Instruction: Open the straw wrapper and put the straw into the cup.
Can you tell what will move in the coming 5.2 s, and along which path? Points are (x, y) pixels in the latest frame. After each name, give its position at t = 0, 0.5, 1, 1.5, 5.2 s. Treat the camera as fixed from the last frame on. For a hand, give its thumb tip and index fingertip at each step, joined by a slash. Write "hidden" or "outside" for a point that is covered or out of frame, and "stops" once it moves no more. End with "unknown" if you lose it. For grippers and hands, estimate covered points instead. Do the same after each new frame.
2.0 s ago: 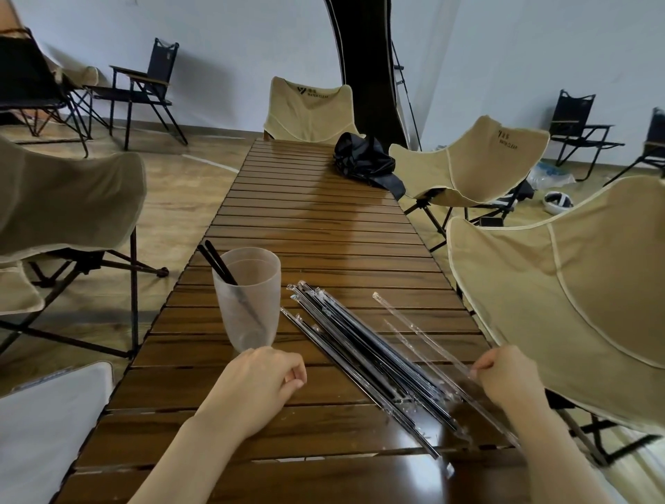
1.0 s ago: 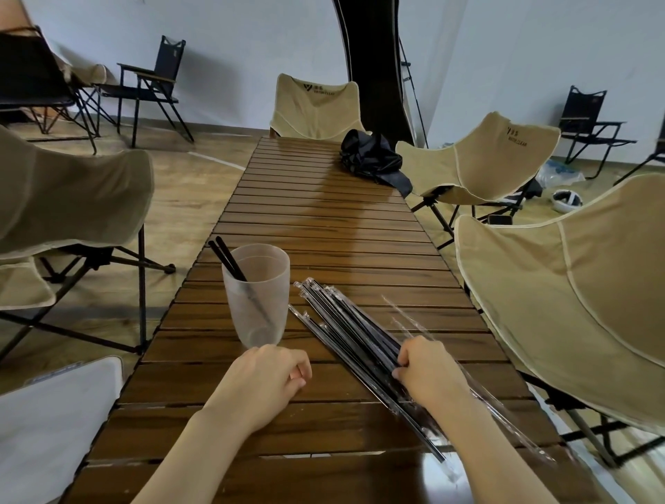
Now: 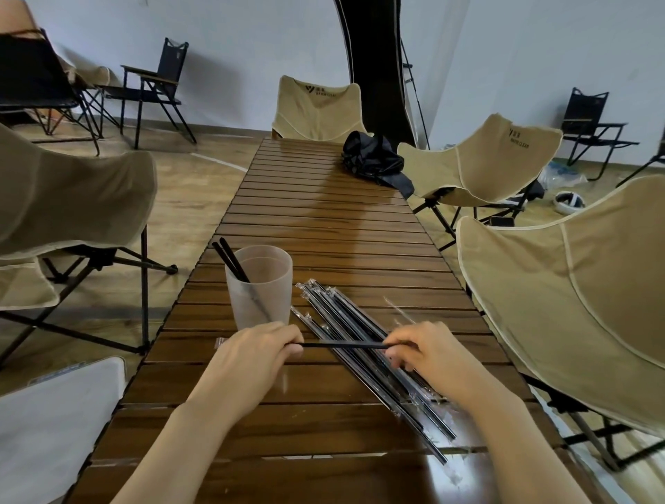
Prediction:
black drinking straw: (335, 344) (321, 350) (312, 344) (304, 353) (304, 360)
clear plastic straw wrapper: (335, 344) (321, 350) (310, 344) (300, 353) (301, 359)
left hand: (305, 338)/(309, 344) (299, 352)/(296, 357) (296, 340)/(289, 359) (282, 345)/(279, 357) unknown
right hand: (384, 347)/(381, 361) (373, 349)/(389, 376) (351, 348)/(365, 365) (349, 354)/(367, 377) (366, 360)/(364, 365)

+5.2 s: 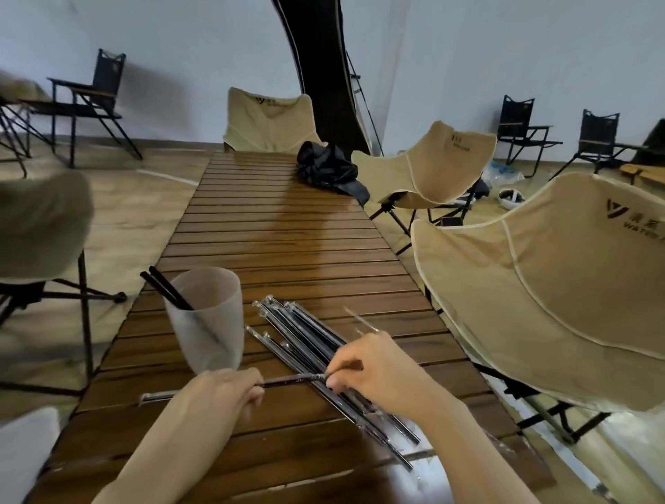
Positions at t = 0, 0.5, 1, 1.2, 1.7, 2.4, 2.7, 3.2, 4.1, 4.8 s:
black drinking straw: (260, 385) (264, 386) (261, 376) (243, 375) (249, 378) (263, 380) (286, 373) (283, 375) (294, 378) (346, 363)
clear plastic straw wrapper: (256, 385) (260, 386) (257, 377) (238, 375) (245, 378) (249, 383) (262, 378) (254, 379) (253, 385) (238, 381)
right hand: (325, 376)/(323, 382) (309, 389)/(305, 374) (336, 366)/(334, 372) (339, 364)/(340, 366) (328, 375)/(325, 379) (348, 362)/(362, 390) (375, 359)/(377, 381) (359, 371)/(350, 369) (342, 372)/(340, 382) (387, 357)/(383, 363)

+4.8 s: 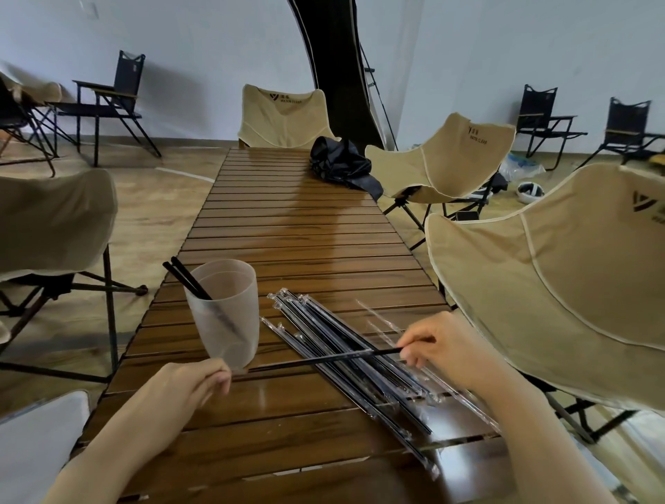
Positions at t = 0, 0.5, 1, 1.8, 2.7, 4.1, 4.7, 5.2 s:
black drinking straw: (359, 354) (400, 354) (423, 311) (299, 229) (240, 291) stops
clear plastic straw wrapper: (255, 369) (251, 367) (249, 383) (236, 385) hidden (406, 342) (346, 310) (346, 310)
left hand: (224, 372)/(224, 400) (226, 365)/(239, 372) (234, 373)/(247, 371) (242, 365)/(241, 368) (240, 370)/(237, 375) (259, 372)/(264, 336) (259, 380)/(272, 370) (259, 378)/(273, 367)
right hand: (399, 349)/(395, 355) (407, 349)/(399, 358) (443, 320)/(434, 321) (320, 269)/(317, 267) (259, 305)/(264, 266) (451, 347)/(457, 357) (393, 354)/(394, 344) (328, 388)/(333, 380)

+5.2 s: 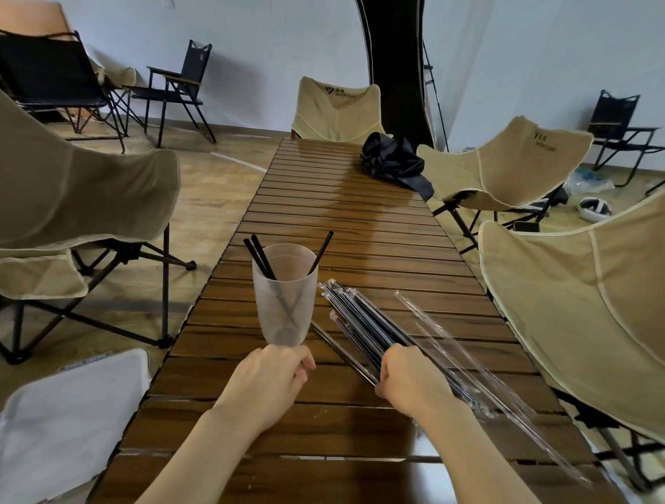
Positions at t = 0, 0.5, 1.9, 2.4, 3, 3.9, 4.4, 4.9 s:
black drinking straw: (374, 381) (393, 361) (351, 358) (333, 347) (328, 358) (315, 344) (324, 353) (328, 358)
clear plastic straw wrapper: (374, 381) (393, 361) (349, 358) (330, 347) (321, 357) (308, 343) (311, 352) (311, 357)
left hand: (309, 362)/(322, 354) (340, 363)/(350, 322) (323, 351)/(326, 365) (309, 341)/(313, 353) (317, 352)/(316, 358) (304, 355)/(295, 366) unknown
right hand: (373, 382)/(379, 376) (419, 370)/(396, 363) (384, 354)/(411, 384) (380, 343)/(379, 367) (368, 357)/(364, 366) (368, 352)/(367, 362) (371, 348)/(369, 359) (365, 352)/(363, 366)

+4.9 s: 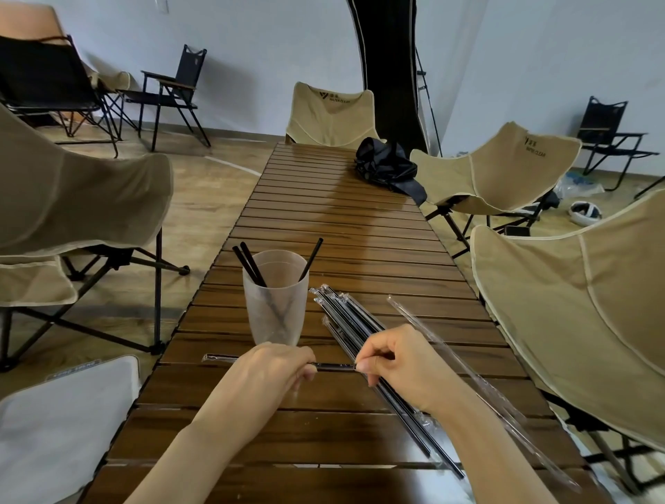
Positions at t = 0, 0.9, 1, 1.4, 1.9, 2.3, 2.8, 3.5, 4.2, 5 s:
black drinking straw: (318, 366) (304, 350) (305, 351) (312, 359) (314, 362) (311, 360) (346, 355) (362, 358) (374, 379) (413, 368)
clear plastic straw wrapper: (301, 365) (264, 348) (266, 349) (279, 356) (283, 359) (276, 359) (292, 354) (286, 353) (292, 356) (289, 367)
left hand: (308, 360)/(315, 372) (294, 338)/(297, 343) (294, 341)/(293, 342) (307, 370)/(302, 374) (309, 361)/(313, 362) (301, 353)/(303, 366) (288, 349)/(288, 369) (277, 348)/(278, 370) (279, 350)/(282, 368) (301, 366)/(309, 373)
right hand: (355, 359)/(354, 373) (365, 359)/(363, 360) (364, 360)/(362, 363) (360, 366)/(360, 370) (346, 365)/(348, 366) (360, 361)/(361, 367) (414, 358)/(416, 367) (407, 364)/(403, 364) (388, 394)/(377, 384) (387, 369)/(377, 362)

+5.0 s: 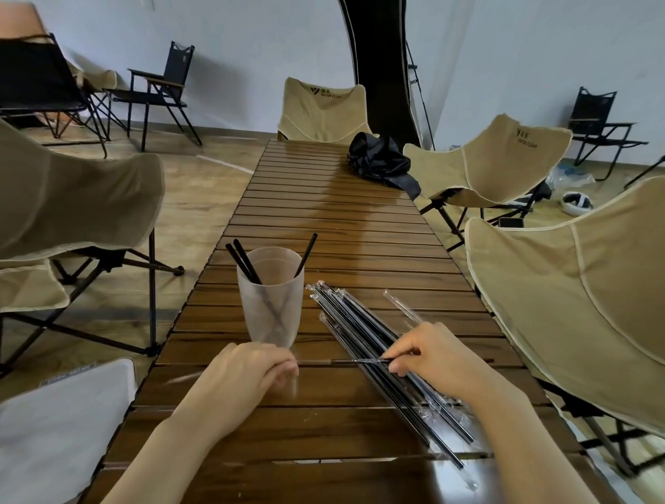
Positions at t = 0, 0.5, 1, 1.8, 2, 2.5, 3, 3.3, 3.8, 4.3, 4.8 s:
black drinking straw: (410, 361) (440, 313) (405, 221) (297, 271) stops
clear plastic straw wrapper: (286, 364) (261, 370) (265, 380) (250, 370) (263, 367) (330, 353) (466, 356) (422, 345) stops
black straw in clear wrapper: hidden hidden hidden hidden hidden hidden hidden (383, 385) (376, 387) (356, 377) (322, 361)
left hand: (299, 362)/(307, 369) (296, 360)/(299, 370) (314, 371)/(322, 374) (299, 371)/(299, 375) (305, 366)/(309, 363) (304, 359)/(306, 363) (307, 362)/(312, 351) (317, 365)/(320, 359) (328, 376)/(322, 378) (339, 369)/(348, 355) (306, 355)/(299, 377)
right hand: (385, 362)/(375, 357) (435, 314)/(428, 310) (398, 218)/(380, 211) (306, 293)/(304, 284) (314, 363)/(310, 349) (408, 345)/(412, 344) (473, 358)/(480, 360) (443, 361)/(446, 355) (384, 387)/(386, 374) (375, 380)/(366, 374) (376, 357)/(377, 372)

